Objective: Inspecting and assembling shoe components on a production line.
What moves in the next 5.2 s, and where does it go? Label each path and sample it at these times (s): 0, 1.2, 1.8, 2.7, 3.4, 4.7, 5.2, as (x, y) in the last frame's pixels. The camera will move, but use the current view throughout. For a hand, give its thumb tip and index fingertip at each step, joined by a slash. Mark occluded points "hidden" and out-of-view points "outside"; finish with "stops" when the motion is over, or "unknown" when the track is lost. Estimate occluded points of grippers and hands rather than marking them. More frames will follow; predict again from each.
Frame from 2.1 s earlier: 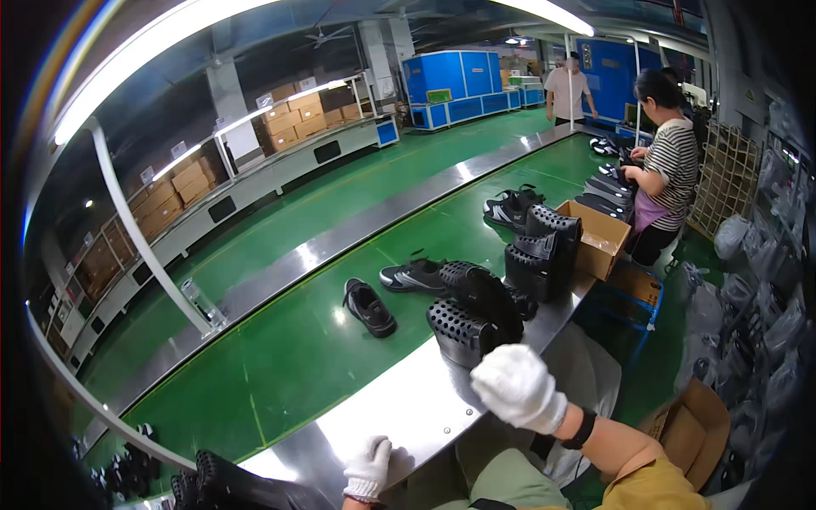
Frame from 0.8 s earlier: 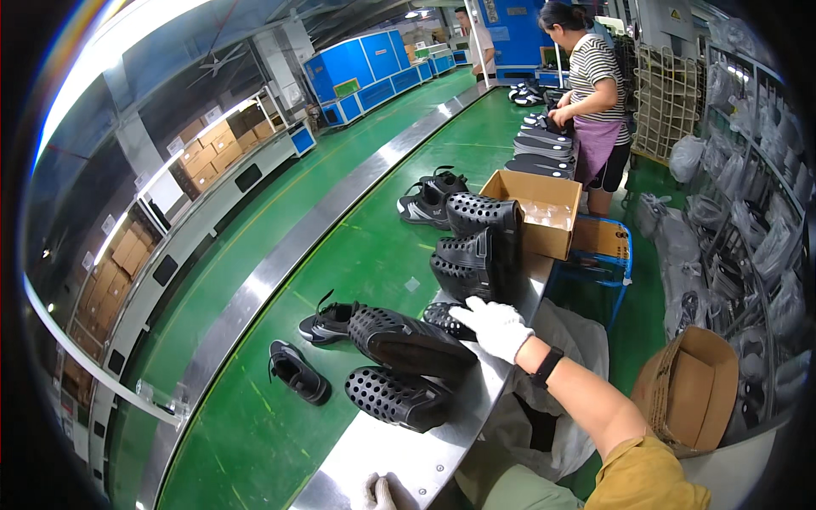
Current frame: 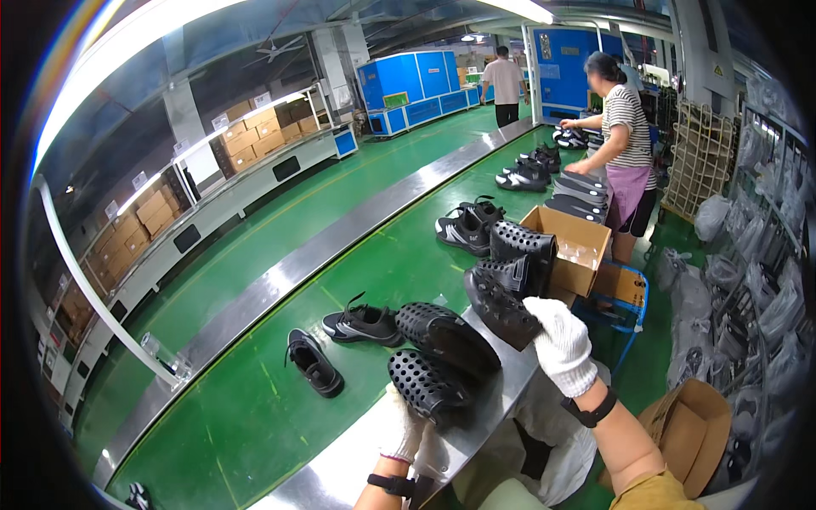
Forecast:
black and gray sneaker: (314, 362) (314, 362) (306, 358) (301, 460) (307, 480) (315, 470) (315, 469)
black and gray sneaker: (363, 326) (363, 326) (363, 326) (348, 445) (358, 462) stops
stack of black perforated shoe inserts: (428, 389) (453, 367) (461, 371) stops
tall stack of black perforated shoe inserts: (446, 339) (466, 311) stops
short stack of black perforated shoe inserts: (501, 310) (441, 355) (452, 356) (452, 356) (466, 349) (425, 401) (429, 411)
left hand: (386, 384)/(413, 374) (361, 392)/(348, 382) (339, 367)/(333, 357) (335, 486)/(333, 480) (359, 502)/(335, 486) (379, 496)/(359, 484) (373, 501)/(355, 489)
right hand: (544, 327)/(527, 302) (505, 373)/(475, 351) (401, 412)/(388, 391) (378, 481)/(376, 468) (471, 381)/(496, 333) (433, 434)/(464, 385) (442, 441)/(466, 395)

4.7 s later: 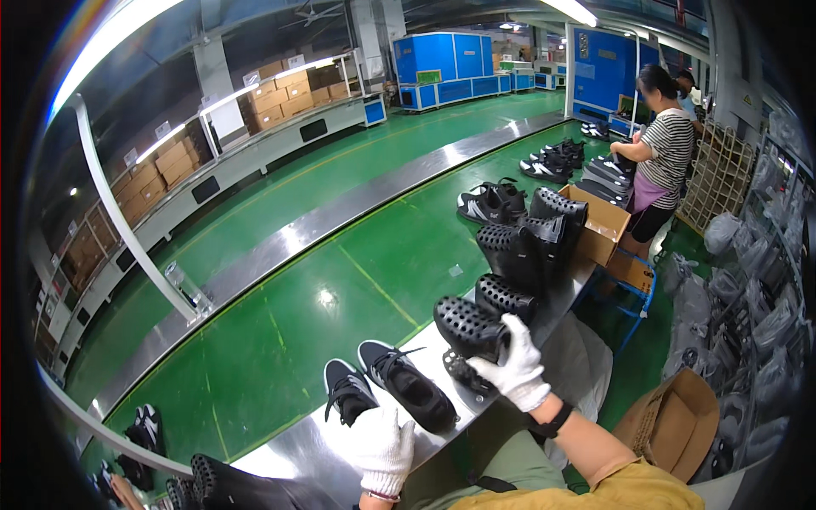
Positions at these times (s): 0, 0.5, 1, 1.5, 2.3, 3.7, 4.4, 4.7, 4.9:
black and gray sneaker: (351, 398) (352, 396) (353, 410) (348, 417) stops
black and gray sneaker: (407, 385) (407, 385) (407, 385) (407, 385) (399, 378) (413, 422) (416, 428) (407, 424) (403, 418)
short stack of black perforated shoe inserts: (471, 329) (465, 347) stops
black perforated shoe insert: hidden hidden (456, 340) (393, 429) (466, 390) hidden hidden hidden hidden
left hand: (411, 429)/(395, 413) (406, 432)/(392, 417) (386, 449)/(375, 434) (394, 446)/(366, 397) (401, 382)/(392, 378) (412, 443)/(408, 432) (408, 449)/(403, 439) (415, 447)/(402, 436) (409, 450)/(392, 440)
right hand: (472, 364)/(507, 316) (473, 378)/(499, 335) (487, 351)/(473, 345) (456, 446)/(438, 441) (478, 406)/(482, 378) (439, 426)/(437, 412) (445, 437)/(440, 434) (441, 448)/(435, 416) (440, 419)/(425, 399)

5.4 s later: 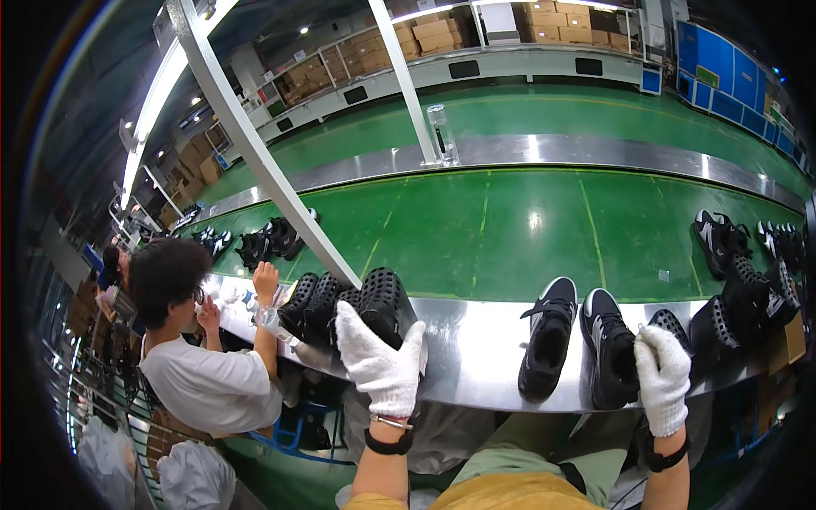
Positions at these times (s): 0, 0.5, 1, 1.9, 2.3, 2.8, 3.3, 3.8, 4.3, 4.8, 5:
black and gray sneaker: (548, 338) (548, 338) (548, 338) (548, 338) (548, 338) (549, 333) (558, 330) (548, 348) (555, 356) (558, 358) (556, 363)
short stack of black perforated shoe inserts: (380, 303) (376, 301) (449, 338) (447, 351) stops
black perforated shoe insert: hidden hidden hidden (447, 336) (480, 389) (608, 400) (614, 390) (565, 370) hidden hidden hidden
left hand: (414, 331)/(341, 306) (401, 328)/(341, 313) (467, 374)/(417, 357) (440, 400)/(397, 381) (482, 387)/(478, 351) (537, 357)/(530, 346) (555, 348)/(555, 326) (565, 364)/(560, 355) (561, 376)/(565, 361) (559, 383)/(569, 358) (536, 392)/(531, 364)
right hand: (642, 347)/(645, 332) (643, 354)/(644, 345) (578, 392)/(577, 380) (469, 387)/(468, 366) (512, 441)/(520, 391) (612, 420)/(626, 397) (621, 405)/(633, 378) (554, 381)/(578, 354) (570, 375)/(582, 355) (578, 360)/(576, 348) (578, 359)/(574, 349)

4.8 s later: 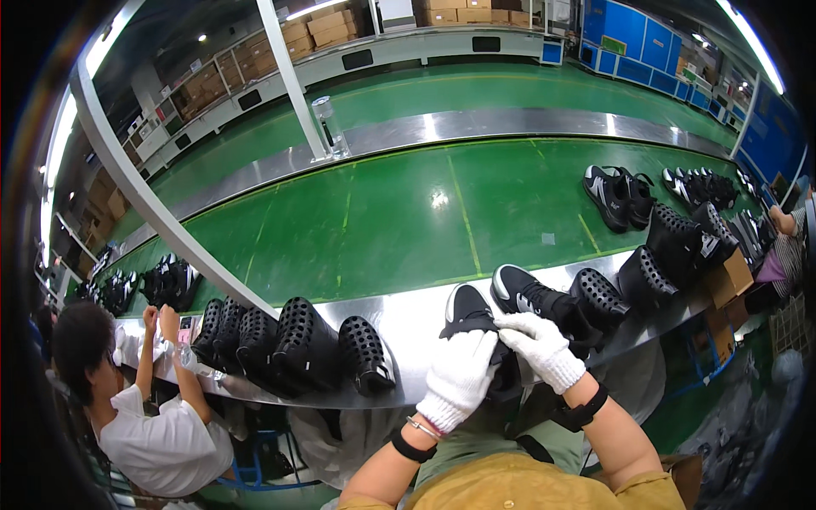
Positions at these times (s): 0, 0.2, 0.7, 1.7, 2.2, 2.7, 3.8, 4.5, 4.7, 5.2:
black and gray sneaker: (481, 338) (479, 343) (478, 343) (496, 306) (400, 233) (384, 239) stops
black and gray sneaker: (543, 306) (543, 306) (543, 306) (536, 289) (437, 216) (422, 230) stops
black and gray sneaker: (606, 198) (606, 198) (606, 198) (606, 198) (606, 198) (585, 193) (501, 264) (540, 301) stops
black and gray sneaker: (636, 196) (636, 196) (636, 196) (636, 196) (636, 196) (615, 181) (536, 279) (548, 323) (547, 309) (550, 314)
left hand: (488, 364)/(491, 337) (465, 378)/(450, 353) (461, 377)/(461, 359) (493, 351)/(469, 327) (461, 378)/(455, 361) (470, 387)/(464, 366) (450, 368)/(445, 367) (505, 370)/(496, 341) (541, 372)/(535, 345) (540, 375)/(535, 339)
right hand: (502, 336)/(497, 324) (501, 335)/(494, 325) (499, 340)/(492, 329) (515, 371)/(520, 346) (423, 239)/(428, 236) (603, 199)/(607, 203) (494, 282)/(502, 292) (609, 325)/(609, 311) (629, 324)/(627, 306) (621, 318)/(614, 307)

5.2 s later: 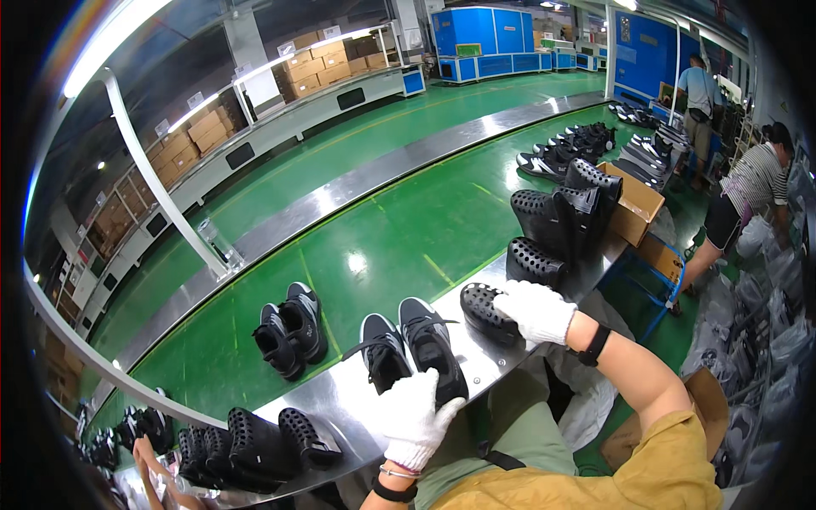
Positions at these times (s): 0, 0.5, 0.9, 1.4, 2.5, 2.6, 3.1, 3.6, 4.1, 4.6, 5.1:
black and gray sneaker: (431, 348) (435, 349) (435, 349) (437, 356) (434, 376) (436, 380) (435, 383) (430, 377) (440, 339) stops
black perforated shoe insert: (488, 305) (426, 401) (449, 348) (454, 381) hidden hidden hidden hidden hidden hidden hidden
black perforated shoe insert: hidden hidden hidden hidden hidden hidden hidden hidden (294, 430) (304, 431) (305, 445)
left hand: (454, 401)/(431, 374) (381, 365)/(378, 348) (407, 350)/(398, 334) (417, 351)/(410, 346) (430, 392)/(425, 383) (428, 399)/(427, 386) (418, 407)/(417, 392) (425, 403)/(423, 390) (333, 449)/(298, 436) (337, 458)/(303, 437) (293, 455)/(297, 446)
right hand: (515, 316)/(505, 310) (451, 423)/(434, 390) (467, 367)/(470, 337) (468, 383)/(465, 358) (452, 372)/(452, 361) (443, 350)/(440, 350) (460, 392)/(457, 394) (445, 407)/(444, 376) (416, 385)/(406, 370) (337, 448)/(322, 436) (351, 477)/(335, 439)

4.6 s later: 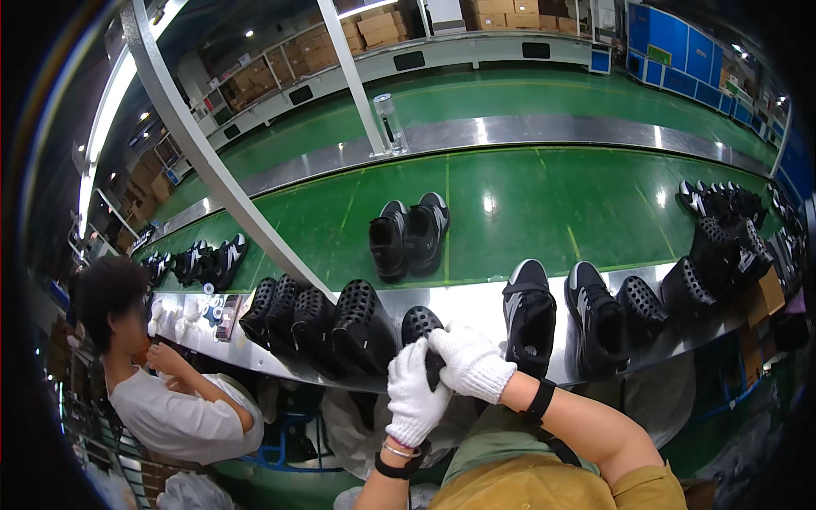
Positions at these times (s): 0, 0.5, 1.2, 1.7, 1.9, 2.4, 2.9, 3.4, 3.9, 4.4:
black and gray sneaker: (529, 316) (529, 316) (534, 321) (545, 340) (538, 337) (534, 341) (531, 343) stops
black perforated shoe insert: (423, 335) (437, 353) (607, 369) (562, 353) hidden hidden hidden hidden hidden hidden
left hand: (438, 377)/(421, 342) (419, 358)/(425, 350) (526, 325)/(531, 302) (540, 337)/(543, 320) (545, 337)/(548, 322) (546, 355)/(552, 338) (524, 364)/(543, 346) (524, 375)/(526, 355) (501, 381)/(498, 361) (506, 400)/(501, 380)
right hand: (447, 367)/(439, 348) (467, 406)/(472, 360) (613, 384)/(622, 362) (562, 365)/(578, 340) (535, 366)/(556, 334) (532, 355)/(544, 326) (558, 343)/(551, 335) (547, 343)/(538, 339) (542, 347)/(535, 339) (557, 357)/(547, 342)

